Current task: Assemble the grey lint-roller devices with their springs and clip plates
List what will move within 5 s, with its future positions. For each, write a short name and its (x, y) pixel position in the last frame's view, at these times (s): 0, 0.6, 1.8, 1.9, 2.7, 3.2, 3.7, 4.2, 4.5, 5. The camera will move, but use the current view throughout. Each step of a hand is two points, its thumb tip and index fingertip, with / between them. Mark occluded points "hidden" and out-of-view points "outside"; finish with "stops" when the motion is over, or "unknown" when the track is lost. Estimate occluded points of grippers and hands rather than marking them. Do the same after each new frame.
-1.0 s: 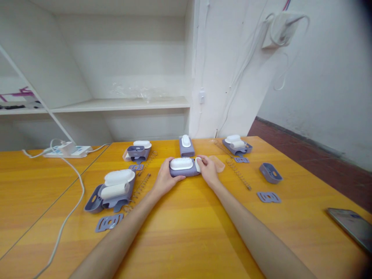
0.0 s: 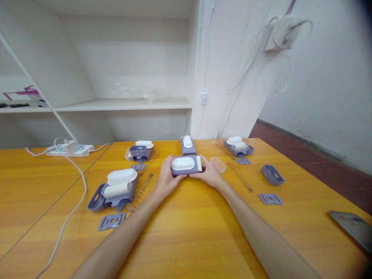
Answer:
grey lint-roller body with white oval brush: (185, 166) (186, 166) (183, 163) (182, 163) (177, 161) (186, 165) (184, 165) (186, 165) (187, 167) (187, 168)
white lint roll: (199, 164) (198, 164) (193, 157) (192, 156) (188, 153) (201, 161) (197, 160) (199, 161) (201, 160) (200, 164)
clear plastic roller cover: (219, 164) (219, 164) (219, 164) (221, 164) (194, 167) (203, 161) stops
left hand: (184, 175)/(176, 158) (184, 175)/(178, 160) (183, 173)/(175, 158) (183, 173)/(175, 158) (179, 168)/(167, 155) (186, 175)/(177, 159) (184, 174)/(174, 159) (185, 174)/(175, 159) (187, 177)/(178, 160) (186, 178)/(178, 160)
right hand: (191, 176)/(194, 159) (191, 177)/(193, 160) (206, 157)/(201, 153) (205, 159)/(204, 152) (191, 167)/(202, 150) (205, 156)/(205, 157) (200, 159)/(199, 154) (202, 158)/(202, 155) (198, 160)/(200, 154) (200, 160)/(198, 157)

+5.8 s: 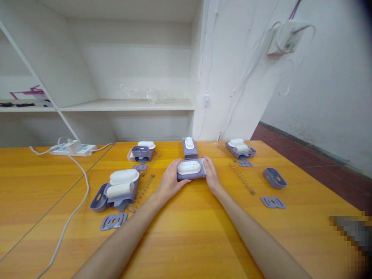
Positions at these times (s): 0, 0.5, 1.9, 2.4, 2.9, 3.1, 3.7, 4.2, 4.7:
left hand: (189, 180)/(182, 160) (189, 180)/(183, 160) (190, 180)/(184, 161) (189, 180)/(184, 161) (189, 179)/(183, 160) (189, 180)/(184, 161) (191, 180)/(189, 168) (200, 193)/(199, 187) (199, 191)/(197, 188)

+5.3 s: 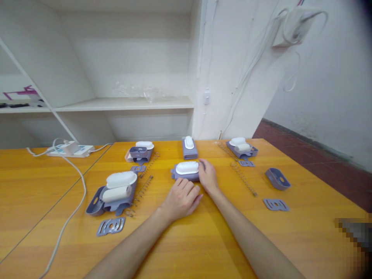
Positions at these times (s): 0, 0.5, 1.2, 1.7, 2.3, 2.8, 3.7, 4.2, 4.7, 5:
grey oval end cap: (278, 179) (278, 179) (278, 179) (278, 179) (278, 179) (278, 179) (219, 175) stops
long metal coil spring: (245, 180) (245, 180) (245, 180) (245, 180) (245, 180) (245, 180) (245, 180) (245, 180) (226, 159) (230, 144)
left hand: (200, 196)/(196, 194) (199, 194)/(196, 191) (187, 179)/(181, 173) (188, 179)/(182, 169) (187, 178)/(182, 168) stops
right hand: (201, 163)/(198, 160) (199, 165)/(195, 161) (198, 165)/(196, 161) (199, 165)/(196, 161) (199, 165)/(196, 162) (237, 151)/(244, 149) (216, 167)/(218, 160) (235, 168)/(236, 160) (226, 147)/(226, 142) (239, 143)/(238, 134)

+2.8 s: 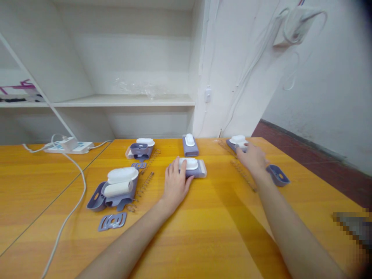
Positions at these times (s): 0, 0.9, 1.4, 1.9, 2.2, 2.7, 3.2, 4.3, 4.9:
grey oval end cap: (278, 175) (222, 169) (224, 167) stops
long metal coil spring: (244, 177) (244, 177) (244, 177) (229, 152) (237, 135) (230, 134) (219, 137) hidden hidden
grey slotted clip plate: (278, 199) (278, 199) (278, 199) (278, 199) (278, 199) (278, 199) (278, 199) (278, 199) (219, 186)
left hand: (191, 176)/(187, 161) (191, 175)/(186, 162) (190, 175)/(186, 162) (191, 175)/(186, 162) (191, 175)/(186, 162) (191, 175)/(186, 162) (191, 175)/(186, 162) (192, 178)/(190, 172) (195, 179)/(191, 173)
right hand: (238, 148)/(245, 145) (217, 163)/(219, 156) (236, 164)/(236, 157) (228, 142)/(227, 138) (241, 137)/(240, 129) (238, 140)/(229, 133) (214, 143)/(217, 150) (221, 175)/(219, 176) (215, 209)/(210, 193)

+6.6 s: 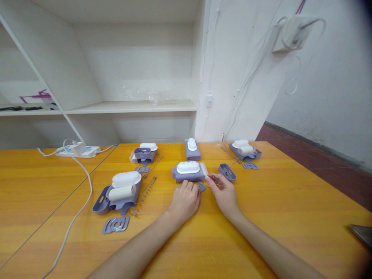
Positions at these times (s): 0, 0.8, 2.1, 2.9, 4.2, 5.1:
long metal coil spring: (221, 181) (227, 180) (224, 189) (222, 189) (209, 172) (207, 181)
grey slotted clip plate: (201, 188) (198, 178) (197, 181) (198, 183) (197, 186) (198, 187)
left hand: (200, 192)/(197, 192) (195, 182)/(198, 180) (199, 182)/(190, 176) (203, 187)/(198, 173) (200, 185)/(198, 173) (200, 185)/(200, 175)
right hand: (208, 179)/(208, 177) (206, 181)/(211, 179) (201, 186)/(202, 183) (203, 184)/(202, 179) (200, 187)/(200, 180) (201, 185)/(203, 187)

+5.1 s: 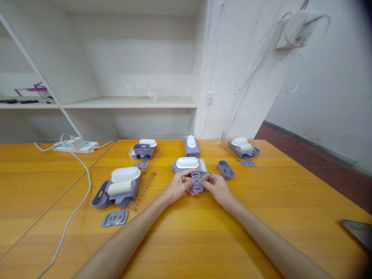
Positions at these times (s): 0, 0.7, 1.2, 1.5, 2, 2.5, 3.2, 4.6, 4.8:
grey oval end cap: (226, 170) (226, 170) (226, 170) (226, 170) (226, 170) (226, 170) (226, 170) (221, 165) (218, 166)
long metal coil spring: (206, 177) (207, 177) (205, 173) (208, 168) (207, 159) (205, 165) (204, 155) (211, 174) (211, 175)
left hand: (198, 181)/(199, 171) (198, 179)/(199, 170) (198, 181)/(199, 170) (198, 181)/(199, 170) (196, 179)/(197, 170) (196, 178)/(195, 169) (193, 175)/(192, 171) stops
right hand: (200, 181)/(202, 183) (200, 179)/(203, 183) (202, 180)/(204, 185) (203, 179)/(204, 184) (204, 178)/(203, 183) (202, 178)/(201, 180) (198, 180)/(199, 175) (216, 171)/(213, 166) (216, 171)/(212, 167)

